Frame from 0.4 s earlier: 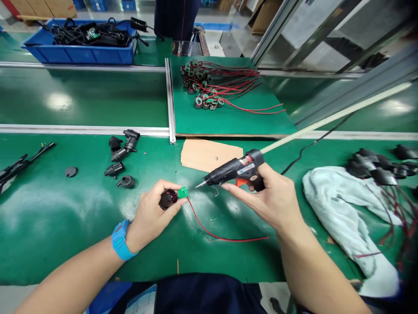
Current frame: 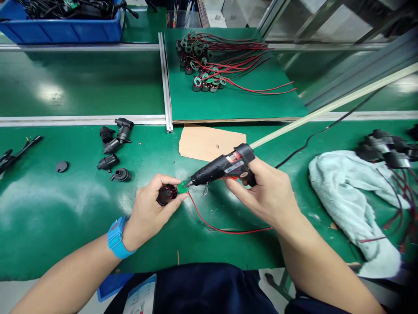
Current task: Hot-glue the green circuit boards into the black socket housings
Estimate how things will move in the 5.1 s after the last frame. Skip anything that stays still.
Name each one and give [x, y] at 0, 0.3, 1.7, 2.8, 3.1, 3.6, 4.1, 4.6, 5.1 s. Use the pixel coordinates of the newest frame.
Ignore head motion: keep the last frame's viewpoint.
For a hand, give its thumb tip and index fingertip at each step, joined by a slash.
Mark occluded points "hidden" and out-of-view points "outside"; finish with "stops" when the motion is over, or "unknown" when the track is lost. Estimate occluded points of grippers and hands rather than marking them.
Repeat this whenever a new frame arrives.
black hot glue gun: [229, 166] [228, 166] [245, 146] stops
black socket with green board and red wire: [169, 194] [169, 193] [184, 193] [180, 196] [185, 207] stops
black socket housing: [121, 175] [121, 175] [121, 175] [121, 175] [121, 175] [142, 168] [152, 180] [153, 179] [149, 177]
left hand: [184, 195]/[177, 185] [183, 194]/[177, 185] [190, 203]/[192, 185] [184, 201]/[186, 175] [178, 208]/[185, 184] [143, 174]/[143, 165] [161, 181]/[155, 175] [162, 181]/[158, 173] [167, 178]/[163, 172]
right hand: [229, 176]/[231, 170] [230, 175]/[231, 169] [206, 193]/[198, 192] [202, 214]/[197, 202] [230, 163]/[228, 159] [233, 103]/[229, 94] [227, 90]/[222, 88] [197, 92]/[203, 92] [201, 99]/[200, 97]

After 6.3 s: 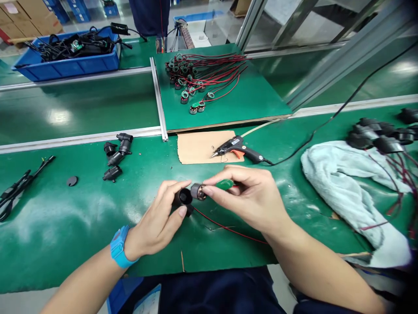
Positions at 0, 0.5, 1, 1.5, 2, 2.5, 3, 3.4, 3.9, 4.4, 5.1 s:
black hot glue gun: [236, 147] [236, 147] [236, 147] [236, 147] [236, 147] [235, 146] [232, 152] [212, 161] [219, 161] [230, 148] [230, 148]
black socket housing: [184, 197] [182, 200] [180, 195] [179, 192] [187, 197] [165, 195] [162, 194] [164, 198] [163, 197] [164, 200] [179, 193]
green circuit board with ring and wires: [199, 192] [188, 200] [193, 186] [193, 190] [197, 195] [177, 188] [176, 186] [180, 192] [179, 191] [180, 194] [184, 188]
left hand: [184, 207]/[190, 184] [185, 207]/[186, 192] [185, 200]/[183, 184] [181, 197]/[185, 187] [181, 204]/[192, 192] [178, 196]/[172, 183] [178, 194]/[173, 182] [183, 200]/[176, 187] [181, 198]/[175, 188] [182, 201]/[177, 190] [185, 201]/[185, 181]
right hand: [206, 186]/[205, 187] [196, 197]/[190, 189] [196, 193]/[190, 176] [181, 196]/[184, 180] [183, 204]/[183, 185] [241, 153]/[243, 150] [221, 169]/[231, 151] [211, 174]/[215, 162] [219, 172]/[220, 155] [227, 159]/[240, 145] [199, 189]/[196, 190]

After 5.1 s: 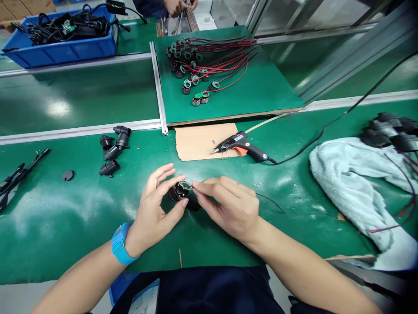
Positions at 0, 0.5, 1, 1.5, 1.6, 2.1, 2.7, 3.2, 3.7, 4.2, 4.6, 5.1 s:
black socket housing: [178, 192] [177, 190] [168, 187] [183, 187] [197, 182] stops
green circuit board with ring and wires: [184, 187] [182, 189] [173, 189] hidden hidden hidden hidden hidden hidden hidden hidden hidden
black socket housing: [122, 140] [122, 140] [122, 140] [122, 140] [122, 140] [121, 145] [158, 188] [178, 207] [181, 204] [191, 204] [178, 195] [184, 191]
green circuit board with ring and wires: hidden hidden hidden hidden [196, 99] [198, 98] [189, 118] [209, 207] [297, 202] [206, 206] [189, 179] [198, 181]
left hand: [184, 199]/[185, 179] [185, 199]/[188, 177] [177, 189]/[177, 175] [190, 192]/[181, 161] [181, 182]/[172, 156] [128, 151]/[123, 140] [166, 173]/[178, 171] [200, 221]/[191, 190] [187, 206]/[184, 196] [191, 209]/[197, 194] [184, 197]/[183, 181] [183, 192]/[186, 179]
right hand: [199, 188]/[196, 189] [199, 198]/[189, 188] [195, 200]/[186, 192] [222, 163]/[222, 153] [226, 139]/[224, 137] [195, 98]/[195, 95] [197, 110]/[195, 107] [215, 198]/[213, 196] [283, 199]/[286, 184] [205, 203]/[199, 194] [202, 195]/[193, 175] [192, 191]/[185, 176]

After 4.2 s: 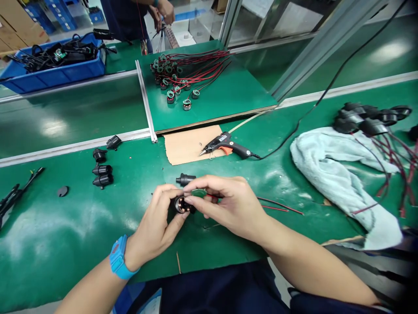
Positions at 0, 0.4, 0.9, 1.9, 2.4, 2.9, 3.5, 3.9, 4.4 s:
black hot glue gun: [224, 143] [224, 143] [224, 143] [224, 143] [224, 143] [222, 144] [199, 163] [199, 162] [202, 161]
black socket housing: [180, 204] [166, 197] [172, 193] [179, 195] [151, 197] [145, 197] stops
green circuit board with ring and wires: [187, 202] [174, 180] [182, 181] [181, 193] [163, 190] stops
left hand: [182, 210]/[185, 194] [174, 199]/[172, 184] [173, 195]/[175, 182] [185, 200]/[186, 184] [171, 194]/[164, 182] [165, 192]/[158, 184] [171, 198]/[163, 188] stops
right hand: [190, 201]/[185, 194] [189, 195]/[180, 177] [179, 192]/[173, 179] [180, 196]/[175, 186] unknown

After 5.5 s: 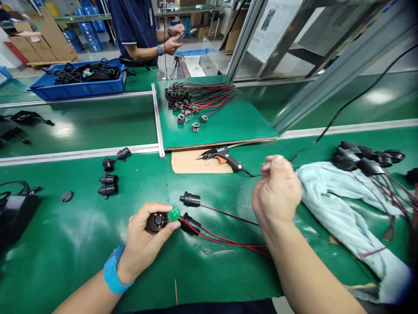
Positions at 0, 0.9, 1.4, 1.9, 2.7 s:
black socket housing: [155, 222] [172, 212] [171, 212] [167, 207] [187, 211]
left hand: [175, 221]/[168, 212] [180, 219]/[181, 201] [176, 213]/[182, 200] [172, 209]/[174, 195] [156, 194]/[153, 178]
right hand: [264, 160]/[259, 169] [195, 210]/[184, 207] [190, 223]/[178, 214] [186, 221]/[179, 213] [230, 179]/[233, 175]

